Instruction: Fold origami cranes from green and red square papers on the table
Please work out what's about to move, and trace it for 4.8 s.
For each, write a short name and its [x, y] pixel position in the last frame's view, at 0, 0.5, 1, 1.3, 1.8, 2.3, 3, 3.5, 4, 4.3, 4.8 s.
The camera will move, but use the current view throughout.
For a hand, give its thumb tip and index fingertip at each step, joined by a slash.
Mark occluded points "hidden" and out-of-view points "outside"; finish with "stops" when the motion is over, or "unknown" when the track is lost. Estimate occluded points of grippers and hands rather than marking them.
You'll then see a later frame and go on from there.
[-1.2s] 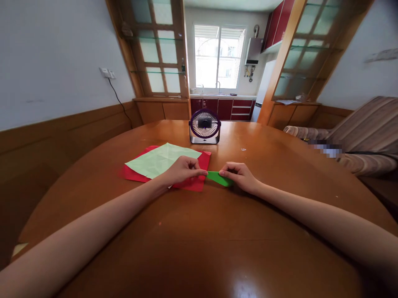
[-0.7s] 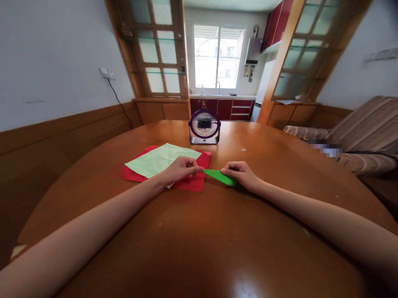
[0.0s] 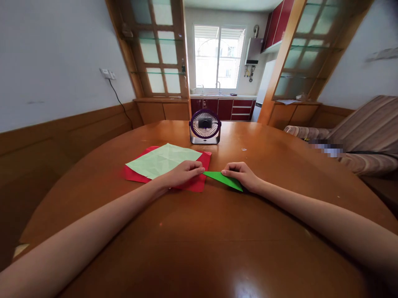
folded bright green origami paper: [224, 179] [221, 173] [221, 176] [222, 179] [225, 171] [222, 166] stops
left hand: [207, 169]/[196, 177] [212, 173]/[201, 179] [215, 176]/[211, 182] [219, 178]/[212, 184] [216, 171]/[209, 179] [211, 169]/[206, 176] [207, 169]/[196, 174] [206, 167]/[208, 161] [210, 168]/[211, 166] [208, 165]/[208, 165] [207, 164]/[209, 166]
right hand: [221, 172]/[226, 178] [220, 175]/[225, 181] [220, 176]/[221, 180] [221, 174]/[221, 178] [220, 177]/[223, 179] [223, 173]/[224, 175] [225, 172]/[226, 174] [226, 170]/[223, 166] [231, 163]/[223, 155] [227, 167]/[226, 157] [230, 166]/[236, 146]

